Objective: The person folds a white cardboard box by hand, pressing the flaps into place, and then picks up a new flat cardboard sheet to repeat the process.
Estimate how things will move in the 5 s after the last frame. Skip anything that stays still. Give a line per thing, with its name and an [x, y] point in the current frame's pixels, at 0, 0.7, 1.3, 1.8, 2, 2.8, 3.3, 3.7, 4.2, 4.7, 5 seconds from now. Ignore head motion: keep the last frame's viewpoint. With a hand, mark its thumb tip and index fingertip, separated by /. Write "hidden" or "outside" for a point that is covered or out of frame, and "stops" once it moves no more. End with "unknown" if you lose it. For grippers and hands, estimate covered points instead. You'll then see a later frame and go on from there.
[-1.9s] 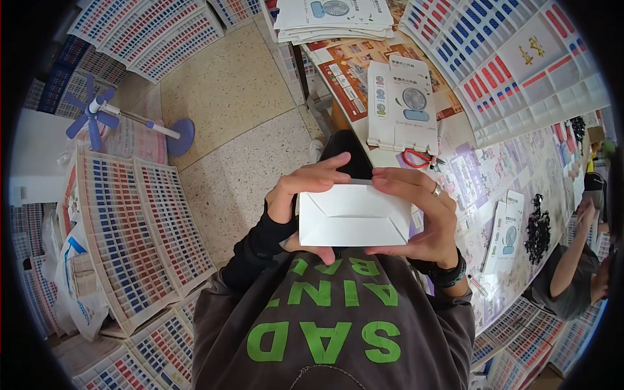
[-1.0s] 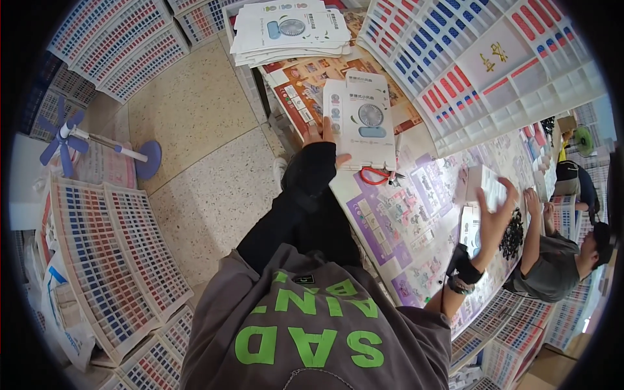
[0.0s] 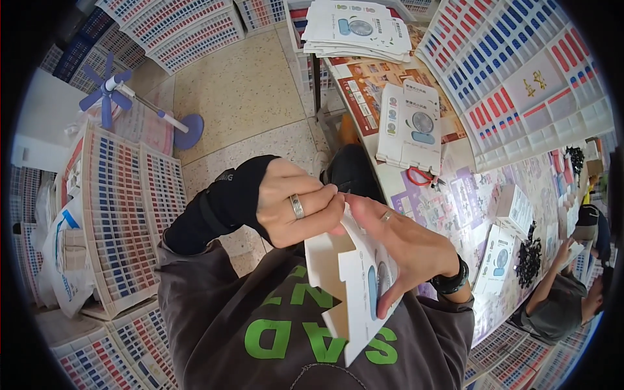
white cardboard fan box: [353, 278] [425, 212] [398, 160] [400, 157] [406, 170] [412, 188] [395, 189] [372, 212] [366, 214] [363, 213] [368, 210]
left hand: [327, 214]/[335, 195] [358, 308]/[347, 191] [357, 183]/[348, 145] [386, 203]/[338, 136] [381, 207]/[350, 154] [378, 222]/[388, 195] [370, 235]/[365, 192] [353, 233]/[359, 201] [345, 243]/[350, 201] [339, 247]/[338, 202] [338, 241]/[339, 199]
right hand: [385, 316]/[357, 197] [428, 206]/[433, 170] [438, 199]/[473, 164] [420, 182]/[447, 161] [402, 217]/[410, 190] [409, 201]/[455, 164] [411, 190]/[390, 162] [388, 203]/[382, 182] [397, 255]/[379, 200] [371, 270]/[361, 223] [372, 258]/[360, 220]

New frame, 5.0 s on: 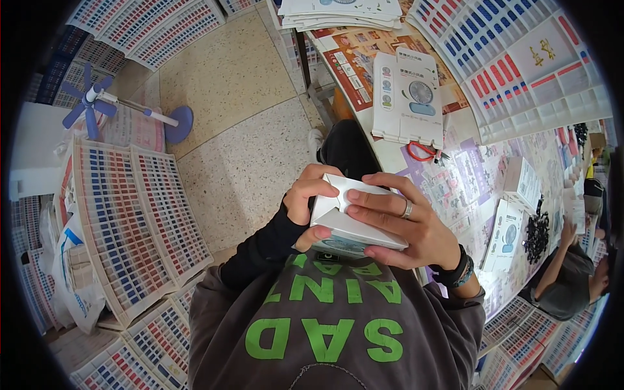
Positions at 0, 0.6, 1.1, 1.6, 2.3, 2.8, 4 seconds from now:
white cardboard fan box: [358, 214] [361, 216] [458, 205] [441, 191] [444, 200] [549, 196] [549, 184]
white cardboard fan box: [408, 97] [408, 97] [408, 97] [408, 97] [408, 97] [411, 94] [427, 71]
left hand: [333, 236]/[330, 188] [329, 249]/[340, 198] [352, 222]/[357, 116] [423, 241]/[441, 145] [429, 207]/[443, 131] [398, 134]/[381, 89] [408, 124]/[394, 66]
right hand: [372, 251]/[356, 210] [379, 268]/[380, 219] [468, 252]/[507, 199] [432, 220]/[474, 176] [427, 223]/[472, 196] [544, 195]/[566, 203] [436, 127]/[447, 90]

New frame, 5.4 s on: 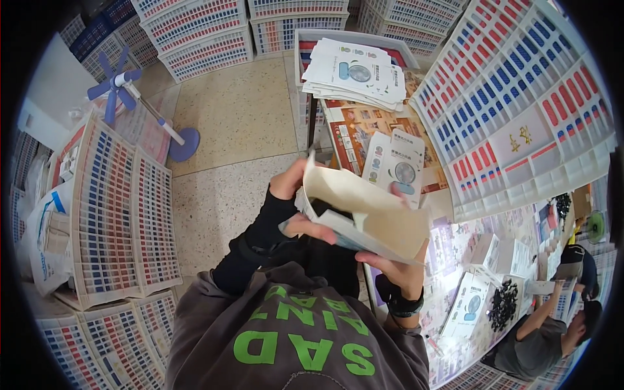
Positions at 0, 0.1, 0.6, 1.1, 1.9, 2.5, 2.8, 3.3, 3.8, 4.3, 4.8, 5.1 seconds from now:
white cardboard fan box: [363, 212] [360, 206] [390, 195] [392, 226] [405, 211] [394, 225] [386, 225] [391, 225] [391, 223] [383, 222] [373, 232] [373, 230]
left hand: [339, 245]/[328, 178] [349, 219]/[317, 168] [367, 208]/[333, 146] [376, 242]/[387, 199] [373, 243]/[371, 208] [358, 258]/[359, 217] [358, 256]/[364, 218] [364, 254]/[363, 213] [366, 257]/[371, 210] [349, 260]/[356, 206] [360, 265]/[368, 219] [367, 261]/[370, 219]
right hand: [357, 244]/[400, 187] [365, 243]/[383, 206] [398, 216]/[401, 195] [401, 230]/[406, 220] [414, 214]/[419, 178] [431, 222]/[401, 182] [400, 219]/[380, 198] [401, 258]/[408, 207] [384, 268]/[395, 223] [380, 256]/[408, 218] [371, 278]/[382, 234] [366, 266]/[379, 233]

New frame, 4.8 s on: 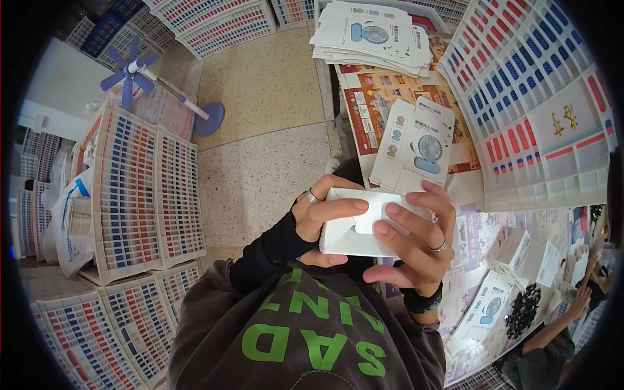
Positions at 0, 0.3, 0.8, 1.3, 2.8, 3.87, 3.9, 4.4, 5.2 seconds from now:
white cardboard fan box: [369, 223] [372, 221] [372, 221] [367, 222] [486, 296] stops
white cardboard fan box: [414, 145] [414, 145] [414, 145] [414, 145] [416, 143] [404, 197] [403, 199] [353, 217] [323, 259]
left hand: [348, 263]/[362, 208] [363, 255]/[368, 206] [361, 258]/[360, 200] [355, 263]/[347, 202] [378, 149]/[383, 119] [360, 203]/[389, 151] [356, 203]/[386, 153] [344, 204]/[361, 178] [320, 199]/[333, 191]
right hand: [362, 278]/[379, 226] [362, 261]/[378, 225] [360, 250]/[372, 218] [374, 249]/[379, 215] [428, 198]/[439, 156] [365, 254]/[369, 192] [364, 253]/[364, 194] [351, 244]/[344, 192] [350, 285]/[368, 200]

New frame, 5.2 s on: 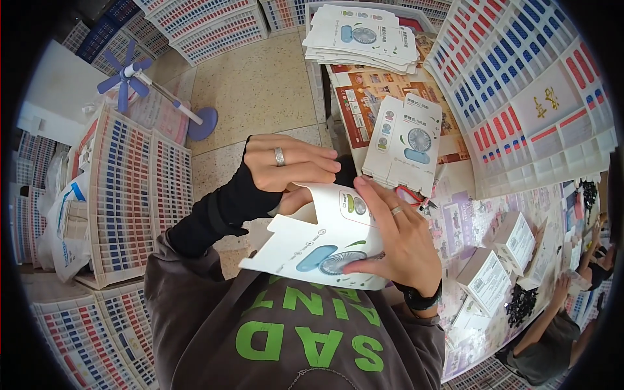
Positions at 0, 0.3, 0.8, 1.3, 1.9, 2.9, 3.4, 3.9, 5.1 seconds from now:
white cardboard fan box: [322, 239] [305, 230] [370, 163] [379, 158] [387, 180] [384, 202] [374, 216] [368, 203] [353, 213]
left hand: [318, 181]/[329, 172] [307, 190]/[323, 175] [339, 178]/[339, 146] [320, 159]/[330, 135] [367, 212]/[341, 145] [354, 210]/[359, 168] [351, 243]/[341, 201] [353, 243]/[342, 197] [328, 250]/[343, 196]
right hand: [349, 269]/[362, 180] [342, 260]/[345, 198] [398, 195]/[391, 184] [408, 185]/[401, 173] [359, 244]/[395, 183] [417, 184]/[403, 160] [470, 212]/[400, 149] [399, 195]/[393, 160] [368, 258]/[358, 209]

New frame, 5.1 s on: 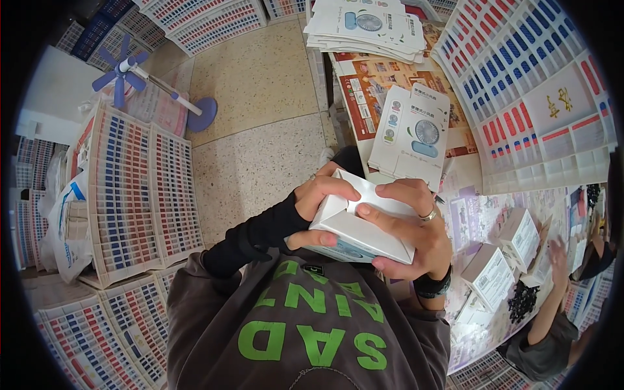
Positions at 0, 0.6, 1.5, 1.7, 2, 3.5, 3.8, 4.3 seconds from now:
white cardboard fan box: [412, 132] [412, 132] [414, 132] [411, 133] [383, 183] [385, 180] [386, 175] [395, 201]
left hand: [335, 254]/[350, 197] [345, 255]/[360, 188] [383, 159]/[376, 119] [374, 150]/[374, 120] [351, 144]/[366, 136] [344, 213]/[337, 150] [328, 172]/[340, 148] [369, 216]/[355, 158]
right hand: [376, 261]/[366, 211] [375, 255]/[388, 194] [546, 226]/[549, 218] [487, 187]/[494, 164] [400, 209]/[404, 136] [395, 221]/[418, 193] [419, 206]/[437, 178] [400, 223]/[410, 199]

